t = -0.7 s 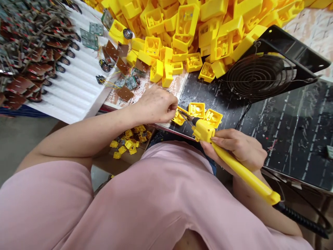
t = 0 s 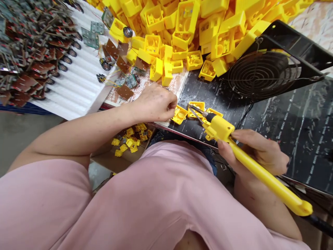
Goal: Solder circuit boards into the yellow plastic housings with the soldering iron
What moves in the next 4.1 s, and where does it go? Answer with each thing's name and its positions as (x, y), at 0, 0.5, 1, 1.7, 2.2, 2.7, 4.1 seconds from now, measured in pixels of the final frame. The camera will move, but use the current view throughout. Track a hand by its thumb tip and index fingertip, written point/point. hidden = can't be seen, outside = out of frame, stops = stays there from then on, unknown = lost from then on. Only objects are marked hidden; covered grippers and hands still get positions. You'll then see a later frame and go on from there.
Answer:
yellow soldering iron: (237, 144) (240, 143) (236, 139) (244, 141) (236, 153) (232, 145) (233, 144)
right hand: (215, 137)/(226, 136) (219, 136)/(244, 123) (219, 132)/(234, 121) (226, 136)/(252, 124) (216, 147)/(238, 137) (207, 139)/(219, 141) (209, 141)/(210, 134)

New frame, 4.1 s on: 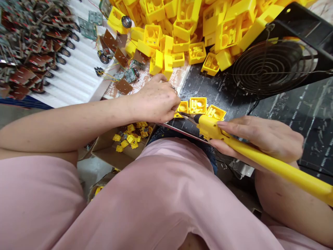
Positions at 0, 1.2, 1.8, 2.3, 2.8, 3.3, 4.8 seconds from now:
yellow soldering iron: (234, 142) hidden (230, 103) (208, 92) (200, 85) (211, 91) (266, 121)
yellow plastic housing: (198, 106) (198, 106) (210, 116) (192, 106) (193, 108) (194, 111) (199, 111)
yellow plastic housing: (182, 109) (182, 111) (197, 106) (197, 106) (183, 103) (183, 107) (186, 106)
yellow plastic housing: hidden hidden (173, 78) (161, 89) (159, 96) (166, 103) (172, 105)
yellow plastic housing: hidden hidden (169, 59) (166, 69) stops
left hand: (171, 107)/(165, 111) (175, 115)/(182, 102) (172, 88)/(183, 70) (167, 100)/(169, 81) (160, 110)/(166, 91) (136, 54)/(141, 57) (162, 100)/(163, 102)

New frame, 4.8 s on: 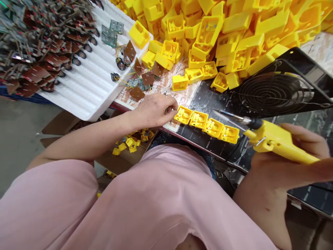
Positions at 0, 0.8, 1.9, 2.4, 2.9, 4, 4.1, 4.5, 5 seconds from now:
yellow soldering iron: (276, 141) (222, 145) (237, 144) (249, 144) (246, 138) (248, 160) (248, 162) (226, 159) (232, 162)
left hand: (174, 109)/(174, 111) (177, 106)/(175, 106) (172, 105)/(175, 105) (178, 102)/(180, 103) (179, 111)/(175, 115) (176, 116)/(172, 118) stops
right hand: (244, 148)/(274, 119) (206, 137)/(213, 143) (218, 136)/(245, 120) (230, 136)/(257, 123) (224, 141)/(232, 117) unknown

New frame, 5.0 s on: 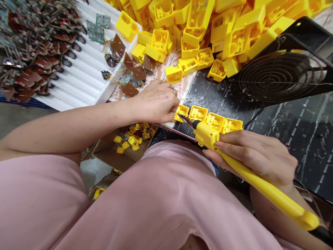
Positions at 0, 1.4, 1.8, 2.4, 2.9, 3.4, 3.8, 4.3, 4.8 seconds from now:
yellow soldering iron: (229, 156) hidden (218, 157) (260, 141) (277, 134) (242, 102) (223, 85) (199, 74) (224, 92)
yellow plastic housing: (182, 113) (180, 112) (180, 113) (179, 113) (175, 114) stops
yellow plastic housing: (174, 74) (174, 74) (174, 74) (174, 74) (174, 72) (186, 95) (186, 95) (183, 94) (184, 102)
left hand: (171, 110)/(169, 112) (171, 111)/(168, 113) (172, 111)/(169, 112) (171, 110)/(168, 112) (173, 80)/(172, 72) (170, 48)/(186, 53) (137, 69)/(145, 72) (149, 68)/(151, 76) (169, 95)/(174, 97)

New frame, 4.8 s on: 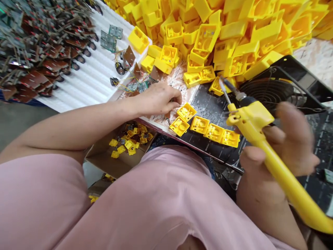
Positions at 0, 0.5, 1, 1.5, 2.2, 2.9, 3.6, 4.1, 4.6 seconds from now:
yellow soldering iron: (226, 108) (268, 142) (283, 152) (234, 144) (230, 140) (241, 141) (235, 138) (246, 138) (261, 139)
left hand: (173, 105)/(177, 106) (179, 105)/(180, 105) (179, 98)/(181, 100) (178, 103)/(178, 103) (179, 106)/(178, 105) (178, 106)/(177, 105) (182, 101)/(183, 101) stops

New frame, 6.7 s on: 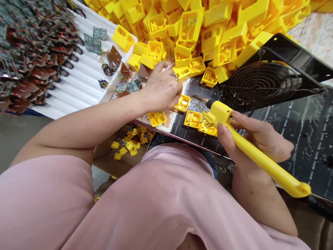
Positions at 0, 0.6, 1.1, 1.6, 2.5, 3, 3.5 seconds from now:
yellow soldering iron: (235, 133) (237, 136) (236, 133) (236, 131) (181, 101) (207, 102) (176, 94)
yellow plastic housing: (193, 119) (193, 119) (193, 119) (193, 119) (172, 109) (182, 113) (200, 119)
yellow plastic housing: (157, 118) (157, 118) (165, 116) (161, 115) (153, 111) (160, 113) (160, 113)
yellow plastic housing: (182, 103) (168, 92) (168, 92) (168, 92) (168, 92) (168, 92) hidden
brown circuit board: (114, 57) (114, 57) (114, 57) (114, 57) (114, 57) (118, 51) (126, 39)
left hand: (177, 95)/(175, 98) (176, 86)/(176, 84) (166, 126)/(165, 118) (162, 64)/(171, 42) (157, 117)/(162, 99) (146, 70)/(147, 64) (136, 47)/(137, 42)
right hand: (214, 123)/(224, 115) (217, 126)/(233, 113) unknown

